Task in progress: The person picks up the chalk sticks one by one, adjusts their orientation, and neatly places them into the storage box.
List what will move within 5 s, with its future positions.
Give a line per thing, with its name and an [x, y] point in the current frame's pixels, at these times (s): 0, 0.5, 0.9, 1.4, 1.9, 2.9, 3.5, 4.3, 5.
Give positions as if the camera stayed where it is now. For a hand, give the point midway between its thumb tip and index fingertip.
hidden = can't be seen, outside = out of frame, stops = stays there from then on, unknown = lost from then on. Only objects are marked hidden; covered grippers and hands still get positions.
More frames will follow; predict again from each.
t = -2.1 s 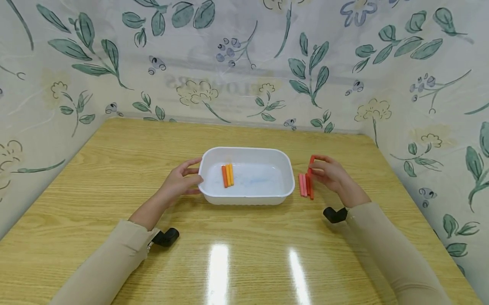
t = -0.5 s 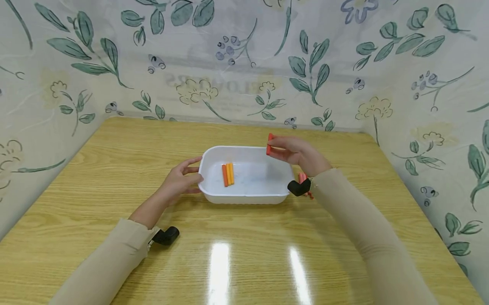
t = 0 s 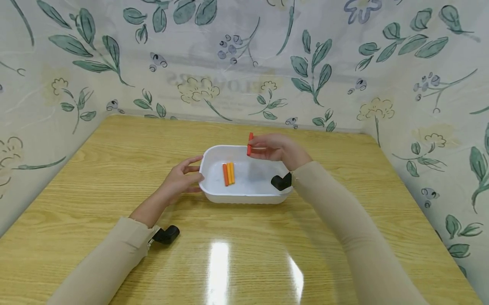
dark red chalk stick: [250, 144] [238, 153] [238, 164] [238, 170] stops
right hand: [237, 141] [225, 151] [224, 162] [224, 170] [226, 165] [245, 149] [267, 153] [293, 167] [300, 177]

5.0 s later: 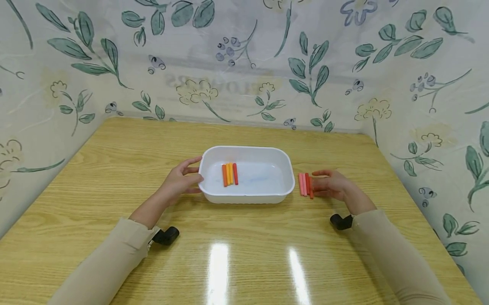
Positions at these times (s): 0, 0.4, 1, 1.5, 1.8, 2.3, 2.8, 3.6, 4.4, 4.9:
orange chalk stick: [311, 188] [311, 187] [314, 185] [311, 170] [306, 162] [296, 153] [278, 148] [251, 148] [241, 163] [240, 170]
right hand: [298, 177] [296, 184] [300, 176] [298, 163] [295, 157] [282, 149] [265, 145] [238, 147] [228, 163] [228, 169]

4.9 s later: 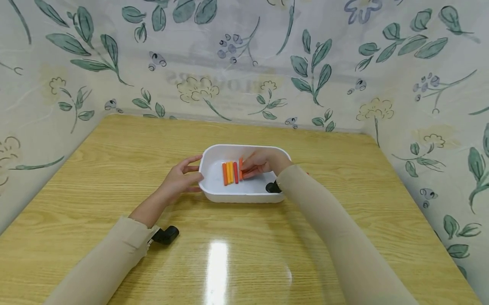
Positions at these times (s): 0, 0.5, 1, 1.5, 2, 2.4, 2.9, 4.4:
right hand: [229, 168] [229, 161] [236, 151] [254, 149] [274, 151] [289, 159] [295, 169] [297, 169]

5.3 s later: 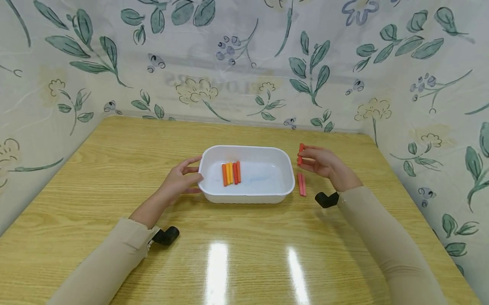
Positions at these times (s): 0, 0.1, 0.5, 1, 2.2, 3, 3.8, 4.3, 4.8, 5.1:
bright red chalk stick: [300, 154] [299, 153] [286, 148] [269, 143] [246, 164] [241, 173] stops
right hand: [288, 150] [287, 149] [273, 144] [256, 141] [233, 164] [231, 170] [242, 151] [261, 150] [281, 155] [289, 161]

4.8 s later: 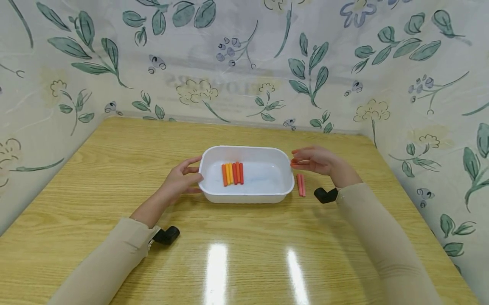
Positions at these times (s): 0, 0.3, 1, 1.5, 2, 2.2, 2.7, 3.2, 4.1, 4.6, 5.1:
light pink chalk stick: [303, 186] [303, 186] [303, 186] [303, 185] [305, 180] [304, 175] [302, 162] [289, 151] [265, 147] [255, 145] [249, 157]
right hand: [281, 155] [288, 161] [290, 175] [288, 180] [291, 174] [291, 168] [289, 156] [277, 145] [253, 144] [242, 144] [235, 156]

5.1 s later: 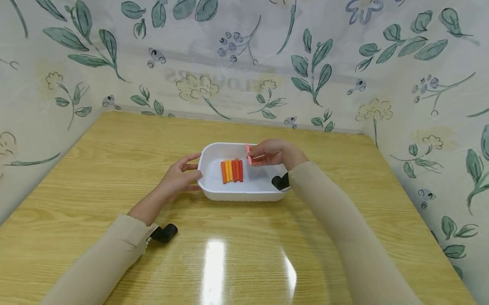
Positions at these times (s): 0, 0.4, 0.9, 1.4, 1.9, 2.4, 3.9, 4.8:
light pink chalk stick: [249, 155] [247, 165] [245, 170] stops
salmon pink chalk stick: [302, 187] [302, 187] [302, 187] [302, 187] [302, 187] [302, 187] [300, 184] [304, 172]
right hand: [235, 154] [234, 164] [233, 164] [240, 151] [256, 149] [275, 151] [285, 180] [290, 166]

